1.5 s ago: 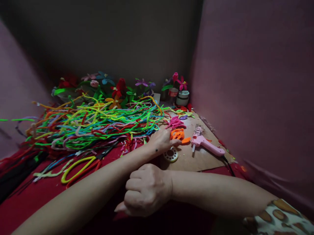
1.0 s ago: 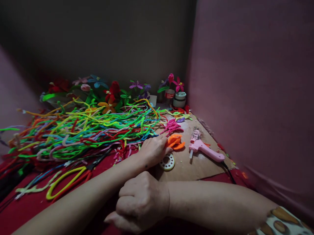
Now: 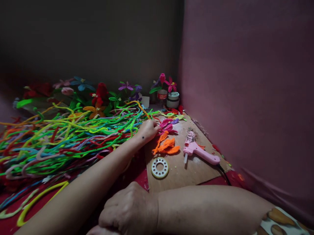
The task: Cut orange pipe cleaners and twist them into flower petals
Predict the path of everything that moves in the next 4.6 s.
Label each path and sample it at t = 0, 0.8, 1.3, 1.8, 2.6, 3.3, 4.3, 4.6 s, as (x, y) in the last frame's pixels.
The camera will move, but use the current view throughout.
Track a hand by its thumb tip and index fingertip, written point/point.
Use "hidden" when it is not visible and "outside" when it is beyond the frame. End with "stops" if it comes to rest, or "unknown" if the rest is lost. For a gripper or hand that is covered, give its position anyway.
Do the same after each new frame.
left hand: (161, 128)/(158, 134) (159, 153)/(160, 156) (68, 143)/(71, 142) (89, 161)/(90, 156) (89, 167)/(91, 166) (87, 162)/(90, 161) (79, 161)/(82, 158) (57, 152)/(63, 148)
right hand: outside/(110, 231) outside unknown

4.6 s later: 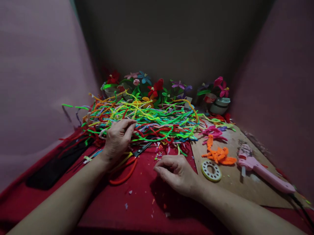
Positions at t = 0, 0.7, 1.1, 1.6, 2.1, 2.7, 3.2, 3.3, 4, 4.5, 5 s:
pink pipe cleaner: hidden hidden (161, 137) (158, 143) (183, 117) (172, 109) (161, 115) (165, 114) (168, 125) (164, 133) (168, 132)
pink pipe cleaner: hidden hidden hidden hidden hidden hidden (111, 125) (114, 131) (24, 95) (161, 136) (166, 134)
left hand: (134, 126)/(136, 124) (150, 137)/(151, 136) (150, 128)/(150, 130) (154, 137)/(155, 136) (153, 137)/(153, 137) (157, 141)/(159, 142) (112, 127)/(111, 127) (113, 133)/(110, 135) (35, 106)/(35, 110) (158, 148)/(158, 152) (163, 154)/(159, 148)
right hand: (158, 169)/(155, 176) (156, 175)/(156, 183) (167, 151)/(161, 153) (168, 146)/(166, 148) (200, 125)/(199, 129) (174, 137)/(174, 144) (170, 141)/(170, 146) (168, 140)/(167, 145) (167, 133)/(169, 135) (161, 141)/(156, 142) (164, 142)/(161, 143)

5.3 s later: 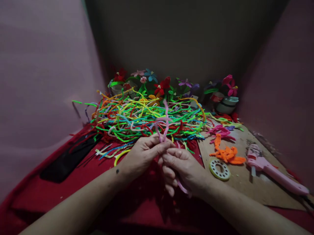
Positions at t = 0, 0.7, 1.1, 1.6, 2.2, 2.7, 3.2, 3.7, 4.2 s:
pink pipe cleaner: (166, 133) (154, 142) (145, 141) (150, 138) (135, 133) (137, 140) (134, 135) (125, 152) (128, 156)
pink pipe cleaner: (159, 134) (155, 146) (101, 183) (135, 112) (132, 131) (136, 139) (133, 135) (130, 163) (125, 165)
left hand: (170, 144)/(171, 146) (140, 123)/(142, 124) (131, 118)/(135, 118) (150, 137)/(158, 124) (151, 130)/(152, 135) (118, 112)/(115, 115) (73, 85)/(79, 92) (107, 111)/(107, 110) (109, 127)/(109, 129)
right hand: (165, 152)/(163, 161) (162, 159)/(154, 166) (163, 160)/(156, 166) (167, 155)/(162, 159) (160, 161)/(154, 171) (162, 161)/(160, 171) (167, 168)/(163, 172) (171, 169)/(163, 170) (173, 168)/(163, 169)

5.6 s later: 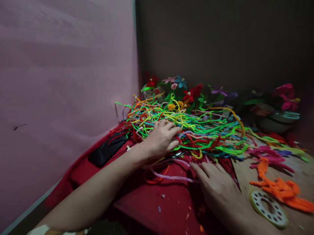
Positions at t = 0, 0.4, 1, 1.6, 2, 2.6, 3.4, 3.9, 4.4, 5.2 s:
left hand: (179, 142)/(182, 131) (164, 124)/(160, 110) (166, 141)/(170, 135) (163, 142)/(170, 134) (163, 128)/(166, 120) (162, 124)/(158, 131) (180, 144)/(182, 143) (188, 122)/(189, 123) (185, 137)/(189, 142) (187, 127)/(185, 128)
right hand: (204, 177)/(191, 165) (201, 190)/(186, 164) (200, 199)/(181, 164) (181, 134)/(181, 119) (184, 148)/(175, 136) (182, 156)/(176, 142) (191, 148)/(184, 136) (185, 151)/(184, 138) (188, 150)/(184, 138) (185, 151)/(183, 140)

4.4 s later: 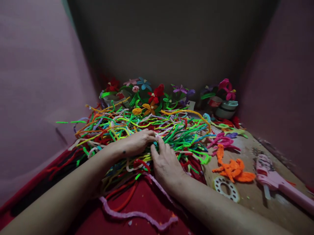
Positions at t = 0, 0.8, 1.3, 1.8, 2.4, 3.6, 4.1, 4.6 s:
pink pipe cleaner: (152, 178) (152, 178) (152, 178) (152, 178) (152, 178) hidden (144, 208) (136, 225)
pink pipe cleaner: (133, 214) (133, 214) (133, 214) (133, 214) (133, 214) hidden outside outside
left hand: (152, 143)/(158, 147) (155, 132)/(155, 132) (157, 124)/(156, 125) (156, 119)/(155, 120) (157, 117)/(157, 117) unknown

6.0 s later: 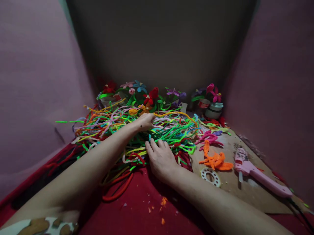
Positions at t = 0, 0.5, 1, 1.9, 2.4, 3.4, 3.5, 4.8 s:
bunch of pale pink pipe cleaners: (164, 119) (153, 98) (138, 59) (155, 117) (155, 128) (152, 166) (153, 166) (158, 177)
left hand: (158, 127)/(154, 126) (150, 101)/(149, 105) (138, 62)/(141, 68) (157, 124)/(150, 127) unknown
right hand: (151, 155)/(147, 142) (150, 155)/(148, 146) (148, 156)/(147, 145) (149, 156)/(148, 144) (149, 159)/(143, 138) (163, 156)/(159, 159) (165, 156)/(162, 158) (182, 168)/(179, 162)

